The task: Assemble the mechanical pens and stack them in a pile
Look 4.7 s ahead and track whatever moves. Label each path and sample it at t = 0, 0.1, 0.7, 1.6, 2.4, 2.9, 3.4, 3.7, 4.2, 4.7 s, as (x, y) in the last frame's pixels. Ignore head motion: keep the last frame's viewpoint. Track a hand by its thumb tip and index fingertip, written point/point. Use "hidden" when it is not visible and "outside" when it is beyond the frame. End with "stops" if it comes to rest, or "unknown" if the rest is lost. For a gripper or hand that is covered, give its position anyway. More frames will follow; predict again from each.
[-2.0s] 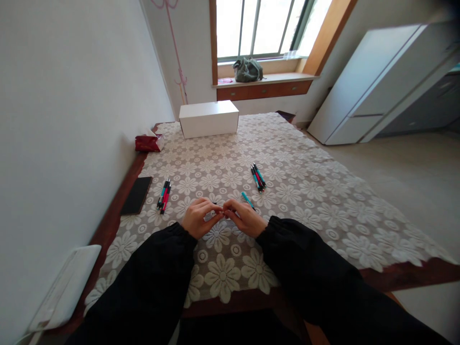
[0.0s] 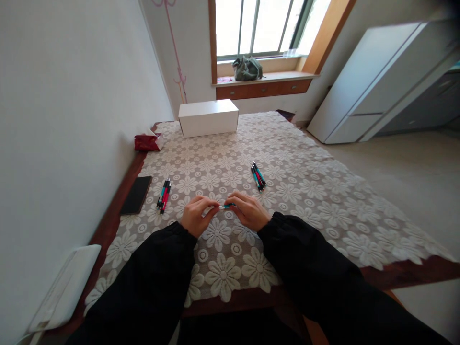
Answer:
teal pen barrel: (230, 205) (229, 204) (227, 208) (230, 199) (234, 195) (233, 196) (233, 199) (234, 198) (235, 200) (239, 194)
right hand: (231, 205)/(225, 207) (230, 207)/(224, 208) (227, 211)/(224, 211) (229, 206)/(227, 202) (231, 201)/(232, 199) (232, 204)/(235, 184) (233, 204)/(232, 189) (233, 203)/(233, 192) (234, 202)/(234, 192) (239, 195)/(233, 195)

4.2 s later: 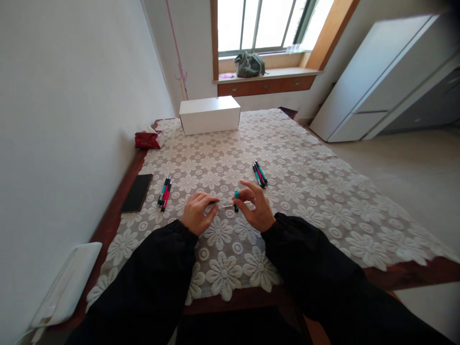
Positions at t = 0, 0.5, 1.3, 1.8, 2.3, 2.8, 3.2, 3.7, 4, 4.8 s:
teal pen barrel: (236, 199) (240, 193) (242, 195) (251, 193) stops
right hand: (235, 201)/(235, 191) (241, 194)/(234, 194) (234, 205)/(233, 206) (234, 201)/(234, 205) (233, 202)/(231, 206) (231, 205)/(229, 207) (227, 211)/(223, 211) (230, 204)/(229, 207) stops

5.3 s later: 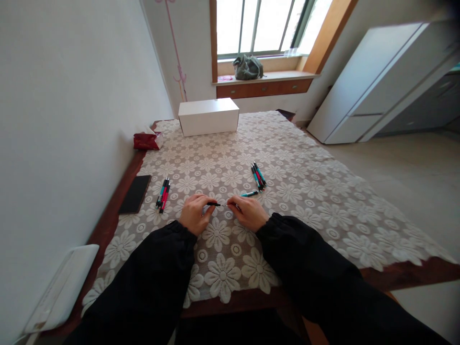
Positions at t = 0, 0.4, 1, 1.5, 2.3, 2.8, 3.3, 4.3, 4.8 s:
teal pen barrel: (249, 194) (249, 194) (249, 194) (249, 194) (249, 194) (249, 194) (249, 194) (241, 198) (238, 201)
right hand: (229, 206)/(228, 208) (227, 208)/(225, 206) (240, 190)/(246, 199) (231, 200)/(237, 208) (230, 204)/(235, 206) (232, 203)/(234, 207) (232, 205)/(234, 209) (238, 199)/(236, 200) (235, 203)/(232, 203)

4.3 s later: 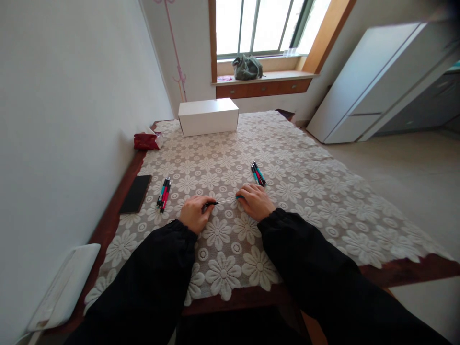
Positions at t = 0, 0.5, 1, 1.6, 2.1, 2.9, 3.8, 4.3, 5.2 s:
teal pen barrel: (241, 196) (238, 200) (232, 204) (230, 207) (230, 207) (231, 206) (228, 205) stops
left hand: (212, 206)/(215, 204) (214, 206)/(217, 204) (218, 210)/(220, 207) (219, 211)/(222, 209) (220, 212)/(222, 209) (219, 210)/(221, 209) (219, 210)/(221, 208) (216, 205)/(215, 210) (215, 204)/(215, 204)
right hand: (238, 199)/(236, 199) (235, 202)/(232, 202) (229, 207)/(224, 206) (228, 210)/(224, 209) (227, 213)/(225, 206) (227, 211)/(226, 208) (227, 208)/(227, 210) (228, 208)/(227, 207) (229, 206)/(228, 205)

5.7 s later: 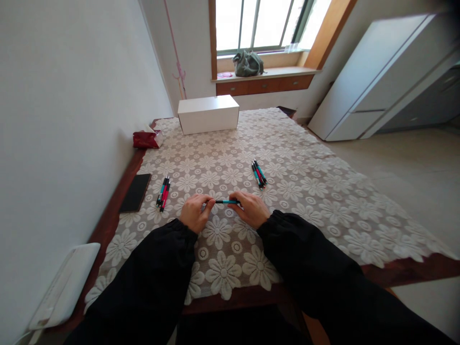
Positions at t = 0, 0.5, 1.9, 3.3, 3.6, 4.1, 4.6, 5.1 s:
teal pen barrel: (228, 202) (227, 200) (227, 199) (226, 199) (225, 202) (226, 195) (252, 179) (254, 175)
left hand: (214, 201)/(214, 204) (212, 199)/(212, 205) (211, 198)/(212, 200) (216, 203)/(215, 206) (216, 204)/(216, 205) (210, 198)/(210, 200) (211, 200)/(212, 199) (198, 193)/(197, 195)
right hand: (229, 205)/(231, 203) (230, 204)/(229, 202) (230, 202)/(229, 203) (231, 201)/(227, 200) (230, 201)/(229, 203) (237, 195)/(236, 195) (254, 188)/(261, 195) (256, 188)/(262, 195)

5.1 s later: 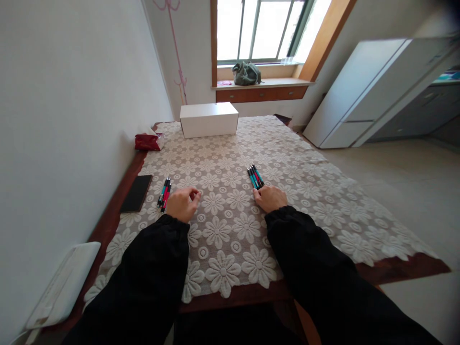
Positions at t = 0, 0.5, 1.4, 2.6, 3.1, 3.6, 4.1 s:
red pen with black grip: (167, 195) (167, 191) (179, 196) (222, 205) (223, 207) (222, 208) (223, 204)
left hand: (199, 195)/(198, 197) (175, 194)/(169, 192) (185, 197)/(180, 193) (217, 210)/(217, 207) (216, 209)/(216, 209) (214, 207)/(211, 219) (214, 206)/(214, 211)
right hand: (254, 191)/(260, 198) (244, 192)/(251, 201) (236, 199)/(243, 207) (232, 203)/(231, 208) (230, 208)/(232, 211) (230, 209)/(230, 211) (231, 206)/(231, 206)

